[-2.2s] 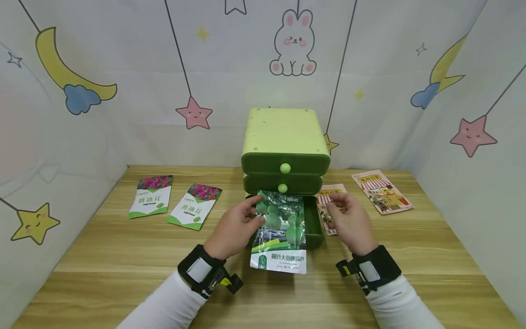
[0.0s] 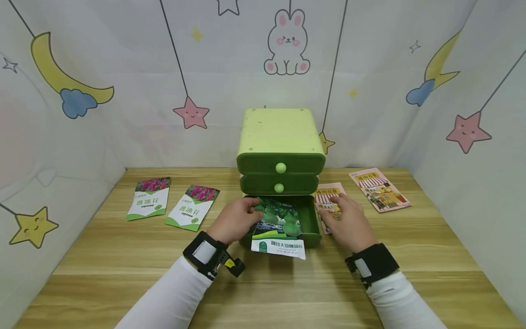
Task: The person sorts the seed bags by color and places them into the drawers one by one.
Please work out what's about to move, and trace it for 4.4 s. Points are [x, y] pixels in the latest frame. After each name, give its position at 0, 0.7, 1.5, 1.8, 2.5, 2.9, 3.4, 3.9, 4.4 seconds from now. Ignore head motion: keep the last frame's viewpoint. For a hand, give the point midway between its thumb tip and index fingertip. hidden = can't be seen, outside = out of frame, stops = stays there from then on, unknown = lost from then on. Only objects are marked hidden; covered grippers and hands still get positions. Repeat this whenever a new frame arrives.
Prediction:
green gourd seed bag: [279, 228] [279, 221] stops
left hand: [258, 206] [260, 203] [266, 207] [266, 207] [264, 207] [263, 207] [267, 208] [266, 204] [245, 192]

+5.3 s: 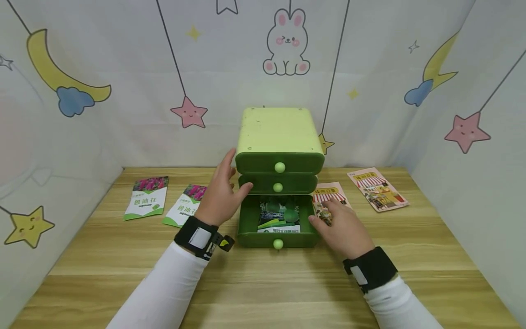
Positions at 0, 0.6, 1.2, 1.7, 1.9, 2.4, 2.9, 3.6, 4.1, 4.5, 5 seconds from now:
left hand: [240, 166] [248, 158] stops
right hand: [311, 208] [296, 229] [283, 245] [283, 252] [282, 252] [280, 251] [279, 251] [276, 250] [276, 249] [275, 247] [276, 243]

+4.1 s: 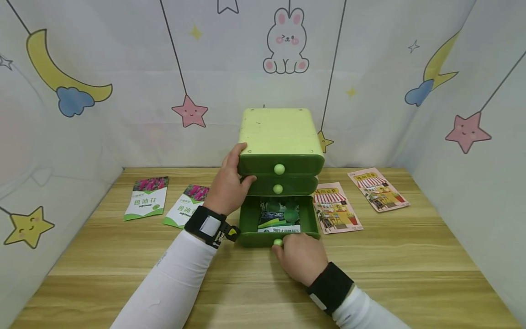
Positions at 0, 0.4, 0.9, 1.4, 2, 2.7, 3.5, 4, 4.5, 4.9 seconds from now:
green drawer with round knob: [279, 234] [279, 232] [278, 230] [279, 227] [279, 222] [278, 219] [278, 214] [277, 211] stops
right hand: [276, 249] [275, 248] [275, 244] [276, 241] [275, 235] [275, 233] [274, 228] [274, 223] [273, 219] [273, 217]

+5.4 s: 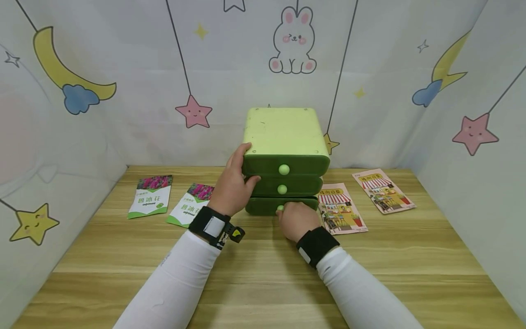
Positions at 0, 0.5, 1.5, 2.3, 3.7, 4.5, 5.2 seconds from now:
right hand: [277, 217] [277, 216] [277, 215] [277, 214] [277, 212] [277, 196] [278, 196]

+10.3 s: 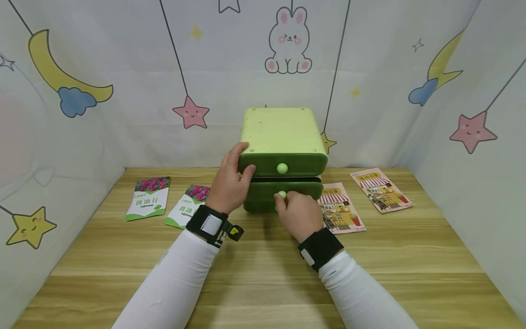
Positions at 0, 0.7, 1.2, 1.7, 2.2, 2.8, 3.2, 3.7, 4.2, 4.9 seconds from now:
green drawer with round knob: [282, 190] [283, 192] [283, 193] [283, 195] [283, 197] [283, 199] [283, 201] [282, 202] stops
right hand: [278, 202] [278, 206] [278, 208] [279, 210] [279, 214] [279, 218] unknown

